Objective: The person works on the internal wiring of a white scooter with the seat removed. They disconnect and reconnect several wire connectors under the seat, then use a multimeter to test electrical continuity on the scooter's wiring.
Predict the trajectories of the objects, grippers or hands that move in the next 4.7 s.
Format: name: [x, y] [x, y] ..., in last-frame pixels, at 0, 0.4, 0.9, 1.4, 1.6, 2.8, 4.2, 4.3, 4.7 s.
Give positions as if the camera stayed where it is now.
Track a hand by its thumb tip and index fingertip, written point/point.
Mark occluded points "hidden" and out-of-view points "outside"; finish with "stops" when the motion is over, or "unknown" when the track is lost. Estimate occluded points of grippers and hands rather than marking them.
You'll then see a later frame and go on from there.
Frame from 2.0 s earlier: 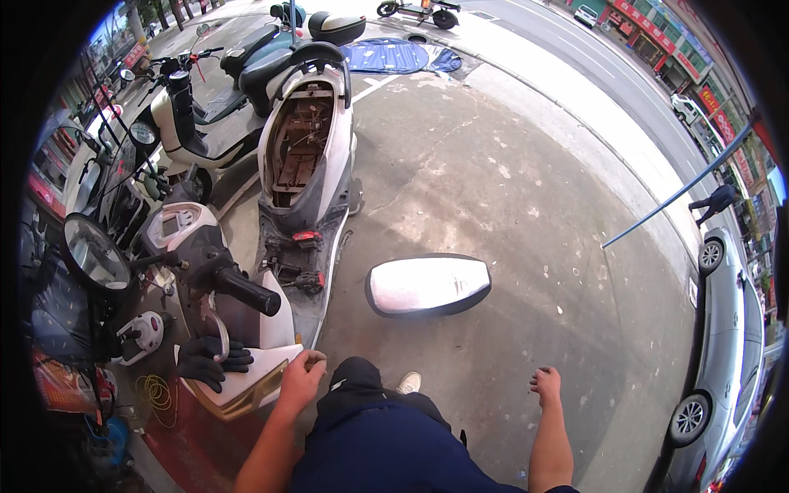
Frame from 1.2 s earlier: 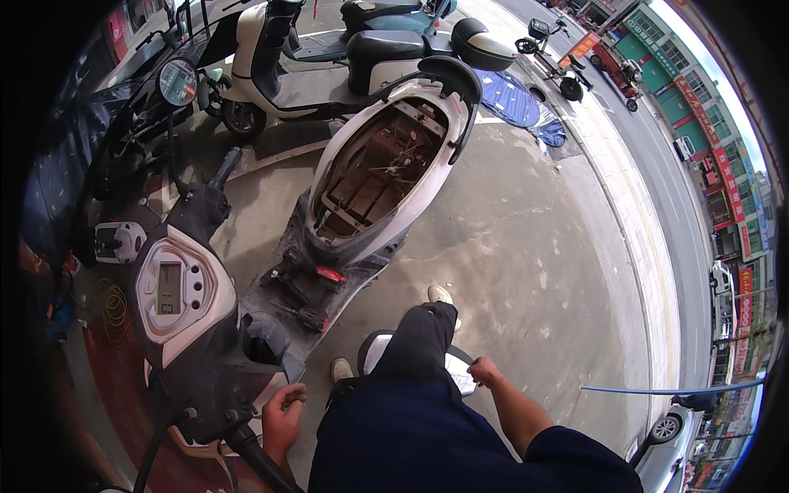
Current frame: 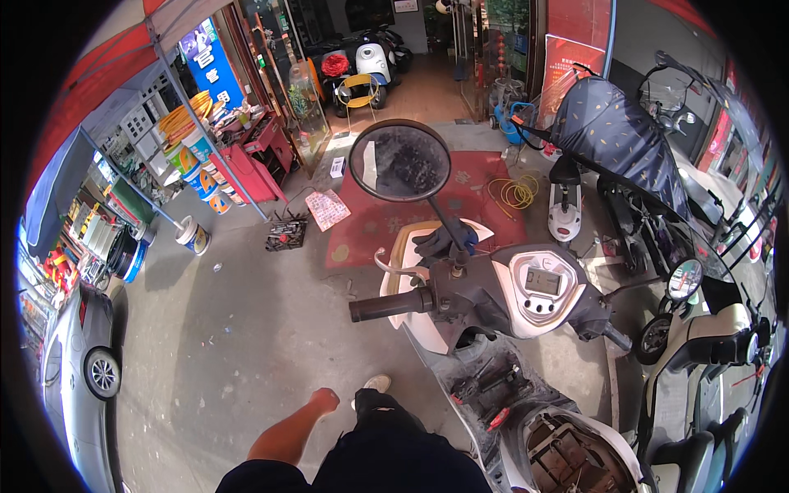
grey digital multimeter: hidden hidden hidden [232, 137] [232, 137] [239, 134] [274, 294] [315, 319] [388, 377]
black test probe with lead: hidden hidden hidden hidden hidden hidden [208, 375] [224, 395] outside
left hand: [335, 400]/[332, 402] [302, 384]/[298, 391] [287, 339]/[287, 345] [267, 324]/[274, 328] [290, 312]/[294, 313] [283, 218]/[288, 224] [269, 288]/[299, 321] [305, 319]/[339, 338] [380, 377]/[386, 400]
right hand: [514, 485]/[512, 483] [454, 403]/[458, 404] [414, 357]/[416, 357] [365, 206]/[367, 209] [334, 171]/[335, 173] [248, 133]/[245, 139] [240, 359]/[241, 363] [244, 372]/[250, 378] outside

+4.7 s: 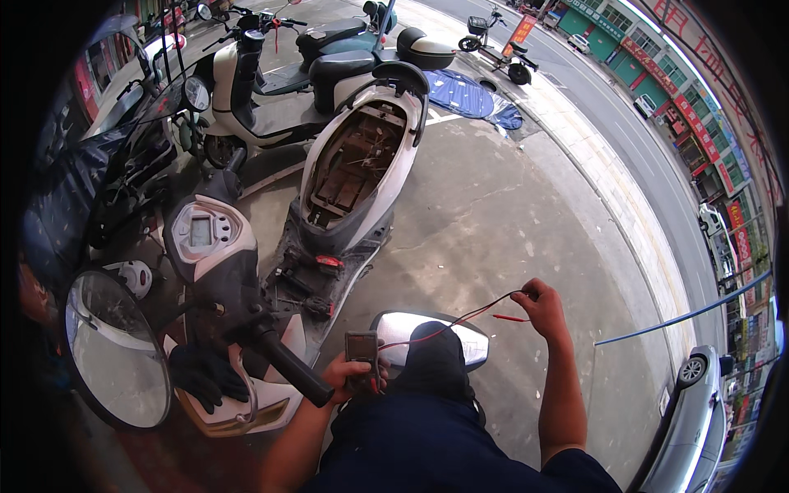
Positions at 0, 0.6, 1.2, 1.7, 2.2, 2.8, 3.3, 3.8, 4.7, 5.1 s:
grey digital multimeter: [361, 357] [319, 287] [306, 242] [301, 235] [310, 234] [323, 224] [320, 231] [315, 234] [324, 212] [332, 206]
red test probe with lead: [513, 318] [395, 156] [446, 179] [441, 199] [439, 199] [407, 176] [400, 169] [394, 160] [431, 147] [434, 132]
black test probe with lead: [530, 292] hidden hidden [443, 203] [440, 202] [413, 175] [400, 173] [395, 163] [432, 149] [437, 134]
left hand: [368, 366]/[382, 347] [326, 296]/[316, 287] [311, 255]/[303, 253] [308, 245]/[302, 242] [315, 246]/[310, 245] [330, 238]/[320, 243] [330, 241]/[319, 244] [335, 235]/[315, 247] [338, 215]/[330, 222] [344, 210]/[339, 214]
right hand: [514, 295]/[521, 296] [402, 170]/[403, 170] [440, 178]/[449, 185] [431, 199]/[435, 206] [427, 200]/[431, 206] [395, 180]/[402, 184] [390, 175]/[392, 180] [382, 168]/[386, 169] [419, 153]/[427, 157] [434, 132]/[435, 141]

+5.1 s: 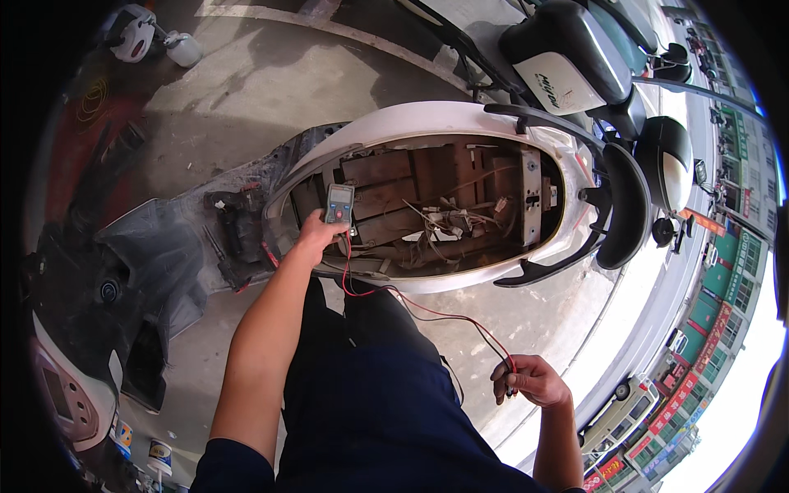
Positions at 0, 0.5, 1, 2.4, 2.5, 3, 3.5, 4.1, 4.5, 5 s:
grey digital multimeter: [339, 207] [372, 183] stops
red test probe with lead: [512, 371] [516, 367] [488, 341] [379, 258] [377, 258] [364, 262] [341, 267] [296, 253] [276, 254] [283, 266]
black test probe with lead: [507, 382] [508, 372] [481, 353] [397, 253] [390, 258] [370, 265] [349, 275] [466, 242] [449, 258] [391, 264]
left hand: [348, 225]/[341, 217] [379, 199]/[369, 193] [361, 235]/[358, 229] [382, 293]/[381, 294] [379, 293]/[380, 294] [366, 300]/[366, 302] [355, 299]/[355, 301] [295, 276]/[292, 271] [278, 269]/[276, 262] [318, 299]/[316, 292]
right hand: [508, 378]/[495, 378] [515, 379]/[501, 380] [482, 347]/[470, 340] [387, 278]/[390, 286] [385, 279]/[388, 288] [368, 287]/[373, 290] [352, 293]/[352, 284] [477, 251]/[474, 244] [458, 268]/[454, 260] [398, 275]/[385, 262]

